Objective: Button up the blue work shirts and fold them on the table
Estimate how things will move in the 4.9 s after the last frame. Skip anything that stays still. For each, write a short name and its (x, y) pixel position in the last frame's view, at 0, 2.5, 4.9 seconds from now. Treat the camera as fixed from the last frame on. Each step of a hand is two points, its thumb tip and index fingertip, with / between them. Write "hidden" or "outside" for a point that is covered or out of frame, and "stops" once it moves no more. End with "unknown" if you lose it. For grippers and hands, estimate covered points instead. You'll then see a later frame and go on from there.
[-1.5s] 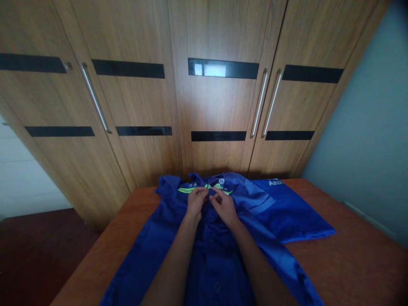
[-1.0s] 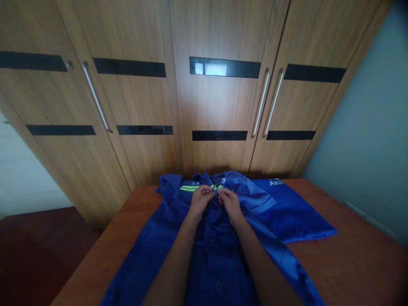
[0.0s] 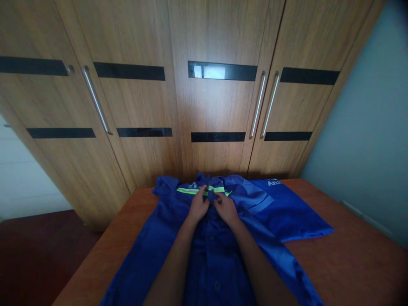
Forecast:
blue work shirt with reflective stripe: (212, 238) (207, 240) (209, 258)
left hand: (207, 201)/(209, 187) (150, 200)/(152, 201) (125, 244)/(118, 249)
right hand: (216, 202)/(213, 195) (249, 189)/(252, 193) (283, 240)/(282, 250)

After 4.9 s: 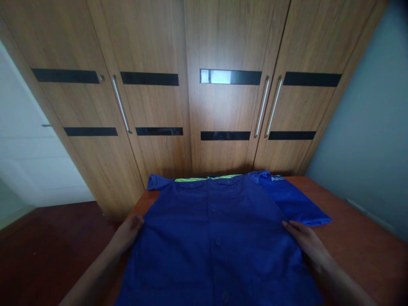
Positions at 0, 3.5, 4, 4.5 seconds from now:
blue work shirt with reflective stripe: (217, 234) (205, 218) stops
left hand: (148, 220)/(143, 223) (147, 220)/(145, 217) (144, 225)/(141, 218) (145, 220)/(142, 215)
right hand: (282, 222)/(281, 231) (266, 206)/(265, 202) (271, 212)/(270, 211) (263, 203)/(259, 205)

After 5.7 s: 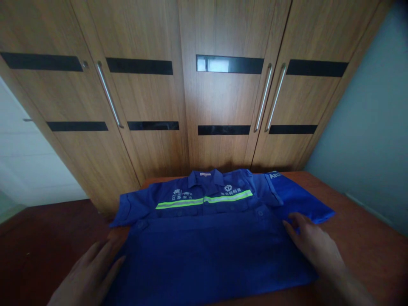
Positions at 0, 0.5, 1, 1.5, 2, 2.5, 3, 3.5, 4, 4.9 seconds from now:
right hand: (284, 222)/(284, 221) (260, 237)/(251, 224) (220, 213)/(214, 207) (217, 209)/(211, 202) (217, 210)/(211, 202) (214, 207)/(208, 198) (217, 208)/(211, 203) stops

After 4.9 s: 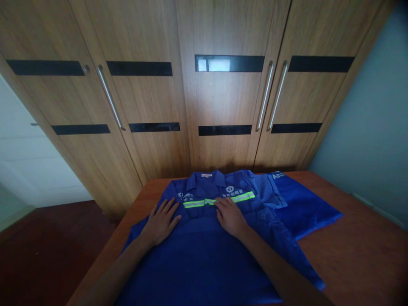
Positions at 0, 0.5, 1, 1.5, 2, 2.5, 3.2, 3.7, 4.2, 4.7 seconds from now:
blue work shirt with reflective stripe: (207, 236) (206, 236) (206, 236) (204, 236) (204, 238) (202, 237) (199, 239) stops
left hand: (181, 215)/(179, 201) (176, 221)/(175, 206) (175, 221)/(174, 206) (173, 221)/(173, 207) (173, 221)/(173, 206) (169, 225)/(170, 209) (163, 229)/(165, 212) (171, 205)/(167, 195) (164, 188)/(164, 187) (164, 185)/(163, 188)
right hand: (218, 210)/(212, 204) (263, 181)/(264, 178) (268, 181)/(264, 185) (278, 181)/(268, 183) (239, 237)/(232, 218) (229, 215)/(228, 200) (228, 207)/(232, 195) (222, 200)/(224, 190) (227, 179)/(224, 175) (224, 178)/(227, 182)

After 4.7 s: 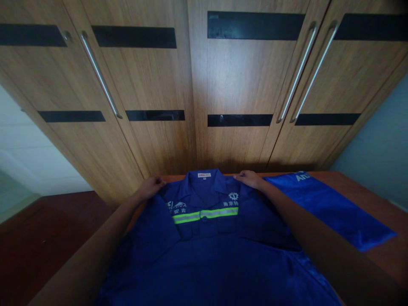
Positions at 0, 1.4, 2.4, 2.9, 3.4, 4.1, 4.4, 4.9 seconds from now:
blue work shirt with reflective stripe: (207, 248) (209, 300) outside (216, 294) (211, 294) (217, 295) (212, 292) (212, 295)
left hand: (167, 183)/(165, 186) (91, 285)/(103, 276) outside outside/(217, 266) outside/(209, 267) outside/(225, 283) outside/(226, 283) (220, 247)/(212, 220)
right hand: (235, 177)/(238, 180) (303, 239)/(288, 232) outside/(229, 290) (232, 274)/(227, 237) (275, 244)/(270, 221) (290, 261)/(270, 260) (287, 275)/(270, 252) (306, 273)/(287, 252)

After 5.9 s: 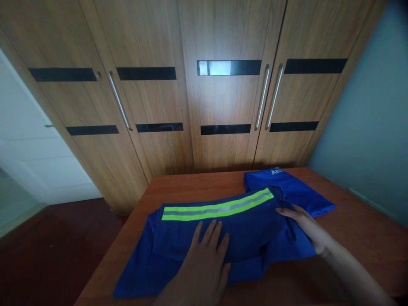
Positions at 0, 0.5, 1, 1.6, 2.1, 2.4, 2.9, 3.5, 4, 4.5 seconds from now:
blue work shirt with reflective stripe: (220, 236) (223, 229) (200, 236) (216, 238) (204, 242) (201, 251) (198, 240) (198, 240) (198, 243) (202, 243)
left hand: (231, 264)/(235, 236) (232, 270)/(232, 233) (236, 260)/(229, 223) (220, 241)/(220, 220) (197, 257)/(199, 231) (178, 228)/(187, 228) (184, 224)/(187, 225) (181, 231)/(184, 234) (170, 239)/(169, 232) (199, 235)/(200, 214)
right hand: (277, 209)/(272, 204) (273, 202)/(267, 198) (226, 201)/(225, 196) (236, 196)/(236, 193) (202, 205)/(200, 197) (181, 223)/(187, 209) (228, 268)/(224, 226) (258, 274)/(229, 239) (257, 277)/(228, 250) (211, 231)/(206, 210)

